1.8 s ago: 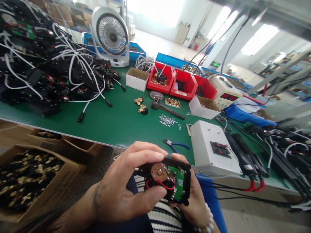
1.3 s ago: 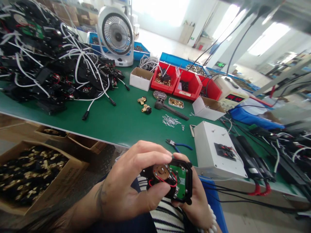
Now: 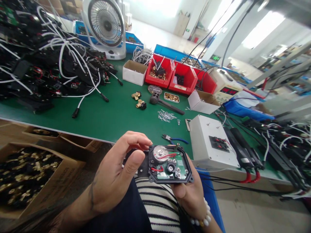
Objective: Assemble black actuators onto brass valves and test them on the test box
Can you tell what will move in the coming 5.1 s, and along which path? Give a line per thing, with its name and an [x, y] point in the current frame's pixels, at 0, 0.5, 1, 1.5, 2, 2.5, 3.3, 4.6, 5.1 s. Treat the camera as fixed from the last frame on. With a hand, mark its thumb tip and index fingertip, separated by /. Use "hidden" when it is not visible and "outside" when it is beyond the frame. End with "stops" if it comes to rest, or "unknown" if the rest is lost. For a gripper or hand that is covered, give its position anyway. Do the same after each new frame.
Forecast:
black actuator with white cable: [166, 164] [170, 164] hidden hidden hidden [121, 108] [153, 130] stops
white test lead with black connector: [233, 151] [233, 151] [233, 151] [233, 151] [233, 151] [233, 151] [227, 177] [262, 189] [274, 195]
left hand: [142, 150]/[151, 144] [161, 178]/[158, 143] [145, 128]/[157, 131] [149, 134]/[160, 128] [137, 132]/[157, 122] [112, 103]/[123, 110] [181, 167]/[186, 169] [186, 175]/[188, 172] [191, 179]/[190, 176]
right hand: [178, 192]/[168, 145] [182, 195]/[168, 146] [147, 184]/[135, 162] [134, 193]/[127, 173] [135, 183]/[136, 183] [174, 172]/[171, 174] [193, 174]/[191, 167] [205, 181]/[200, 176] [228, 190]/[219, 182]

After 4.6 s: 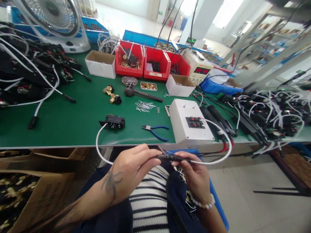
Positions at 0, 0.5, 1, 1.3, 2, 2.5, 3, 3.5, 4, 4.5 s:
black actuator with white cable: [115, 122] [115, 122] [115, 122] [115, 122] [116, 124] [132, 135] [133, 155] [133, 159] [135, 160] [138, 161]
white test lead with black connector: [228, 153] [232, 155] [235, 155] [233, 154] [205, 144] hidden hidden hidden hidden hidden
left hand: [159, 159]/[163, 155] [161, 161]/[163, 159] [158, 156]/[151, 172] [158, 156]/[150, 170] [115, 114]/[114, 115] [140, 144]/[133, 125] [152, 175]/[143, 135] [153, 180]/[143, 138] stops
right hand: [182, 159]/[180, 156] [194, 163]/[187, 157] [191, 163]/[185, 159] [185, 160]/[180, 158] [172, 160]/[173, 166] [188, 100]/[186, 104] [187, 97]/[185, 107] stops

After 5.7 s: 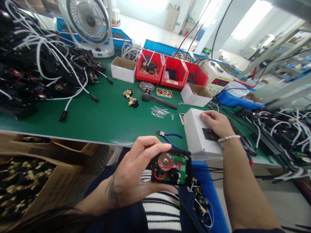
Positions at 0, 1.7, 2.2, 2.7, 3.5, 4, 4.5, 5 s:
black actuator with white cable: [170, 167] [149, 125] [149, 125] [149, 125] [150, 126] [145, 135] [157, 142] [157, 143]
brass valve with black round top: [133, 102] [134, 96] [145, 112] [172, 176] [182, 174] [169, 169] [172, 165] [163, 167]
left hand: [177, 192]/[170, 145] [143, 109]/[141, 102] [144, 114]/[144, 110] [176, 200]/[185, 164] [154, 131]/[151, 120] [138, 115]/[151, 115] [149, 128]/[162, 123] [148, 141]/[154, 115]

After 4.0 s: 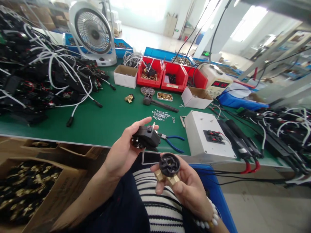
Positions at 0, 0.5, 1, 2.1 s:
black actuator with white cable: [146, 138] [157, 144] [156, 146] [153, 144]
brass valve with black round top: [168, 170] [170, 166] [162, 168] [158, 161]
left hand: [138, 119]/[151, 119] [149, 132]/[161, 127] [148, 144]/[153, 119] [150, 145]/[154, 122]
right hand: [176, 186]/[166, 156] [177, 182]/[168, 154] [170, 184]/[163, 157] [156, 160]/[162, 135]

